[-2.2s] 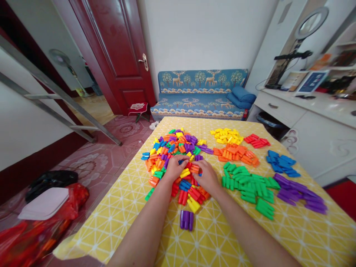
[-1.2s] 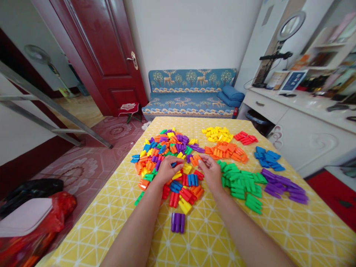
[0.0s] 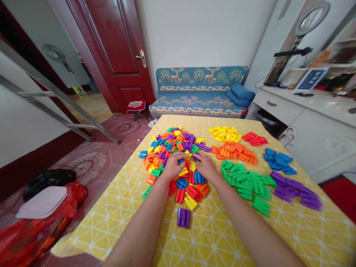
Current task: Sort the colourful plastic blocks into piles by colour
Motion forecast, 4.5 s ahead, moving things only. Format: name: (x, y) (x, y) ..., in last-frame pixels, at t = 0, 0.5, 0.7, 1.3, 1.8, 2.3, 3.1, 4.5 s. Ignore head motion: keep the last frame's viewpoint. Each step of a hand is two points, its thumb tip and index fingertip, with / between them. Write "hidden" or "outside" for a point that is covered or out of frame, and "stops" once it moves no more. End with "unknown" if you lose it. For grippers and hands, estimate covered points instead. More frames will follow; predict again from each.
purple block: (196, 158) (202, 162) (217, 159) (300, 187) hidden hidden hidden hidden
right hand: (197, 164)/(191, 155) (198, 164)/(197, 159) (217, 162)/(216, 153) (288, 182)/(283, 175) (265, 178)/(261, 172) (272, 195)/(269, 184) (210, 175)/(206, 169) (207, 138)/(207, 139)

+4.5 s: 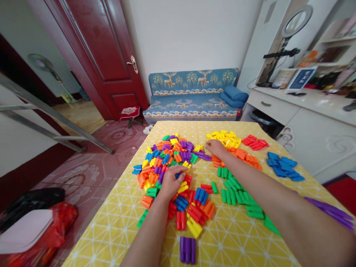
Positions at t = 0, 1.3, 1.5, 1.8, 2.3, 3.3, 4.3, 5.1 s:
purple block: hidden hidden hidden hidden hidden (195, 174) (201, 174) (253, 184)
left hand: (185, 173)/(189, 170) (183, 168)/(185, 171) (183, 169)/(185, 172) (196, 174)/(197, 170) (200, 154)/(198, 145) (187, 181)/(198, 170) (188, 176)/(195, 173) (187, 177)/(193, 174)
right hand: (206, 145)/(206, 146) (200, 165)/(197, 165) (203, 170)/(199, 169) (203, 174)/(197, 174) (204, 173)/(197, 175) (205, 172)/(201, 167) (201, 176)/(199, 167) unknown

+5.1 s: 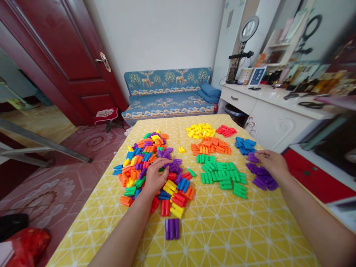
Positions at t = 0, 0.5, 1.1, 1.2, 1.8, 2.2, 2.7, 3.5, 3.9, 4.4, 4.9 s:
purple block: (221, 161) (252, 161) (252, 161) (252, 161) (252, 161) (252, 161) (252, 161) (252, 161) hidden hidden hidden
purple block: (177, 162) (177, 162) (174, 167) (182, 160) (244, 162) (242, 163) (242, 163) (242, 163) hidden hidden hidden
red block: (187, 176) (187, 176) (187, 176) (187, 176) (187, 176) (187, 176) (187, 176) (185, 175) (208, 142) (230, 129) hidden

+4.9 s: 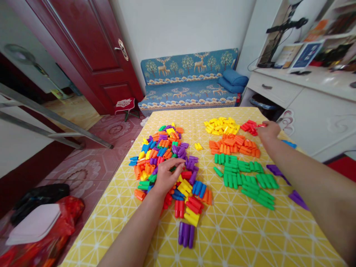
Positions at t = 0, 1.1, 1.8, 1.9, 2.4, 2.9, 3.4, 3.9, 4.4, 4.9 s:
red block: (186, 175) (188, 171) (189, 167) (189, 167) (190, 167) (201, 157) (245, 128) (258, 127) (259, 128) hidden
left hand: (183, 165)/(186, 163) (187, 167)/(188, 162) (191, 172)/(191, 168) (190, 171)/(190, 168) (189, 171)/(186, 168) (187, 167)/(188, 165) (187, 166)/(188, 166) stops

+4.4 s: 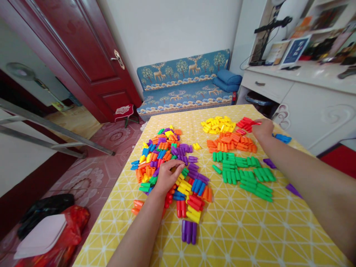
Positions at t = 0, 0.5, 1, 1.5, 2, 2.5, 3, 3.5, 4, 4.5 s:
yellow block: (197, 146) (195, 148) (198, 141) (195, 126) stops
bunch of purple blocks: (184, 151) (184, 151) (184, 151) (184, 151) (183, 154) (190, 169) (190, 167) (190, 166) (192, 168) (192, 168)
left hand: (184, 165)/(186, 166) (183, 165)/(185, 166) (184, 165)/(185, 166) (184, 165)/(185, 166) (183, 165)/(184, 165) (186, 168)/(189, 160) stops
right hand: (255, 126)/(252, 123) (197, 150)/(191, 144) (199, 137)/(197, 137) (200, 134)/(200, 128) (182, 157)/(180, 151) (188, 168)/(184, 164) (187, 169)/(184, 157) (186, 166)/(185, 156) (187, 169)/(184, 159) (187, 169)/(184, 159)

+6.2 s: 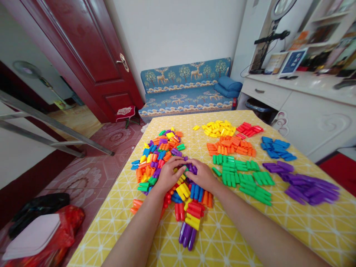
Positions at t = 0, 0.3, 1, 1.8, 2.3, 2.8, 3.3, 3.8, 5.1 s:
green block: hidden (187, 168) (187, 169) (187, 167) (187, 167) (187, 166) (187, 166) (186, 165) (240, 163)
bunch of purple blocks: (192, 169) (193, 169) (195, 169) (196, 169) (196, 169) (196, 169) (193, 172) (193, 173) (201, 176)
right hand: (187, 172)/(185, 163) (188, 172)/(187, 166) (190, 171)/(188, 166) (190, 171)/(189, 165) (191, 171)/(190, 165) (189, 170)/(188, 163) (188, 173)/(184, 164) (187, 172)/(185, 165) (242, 157)/(240, 158)

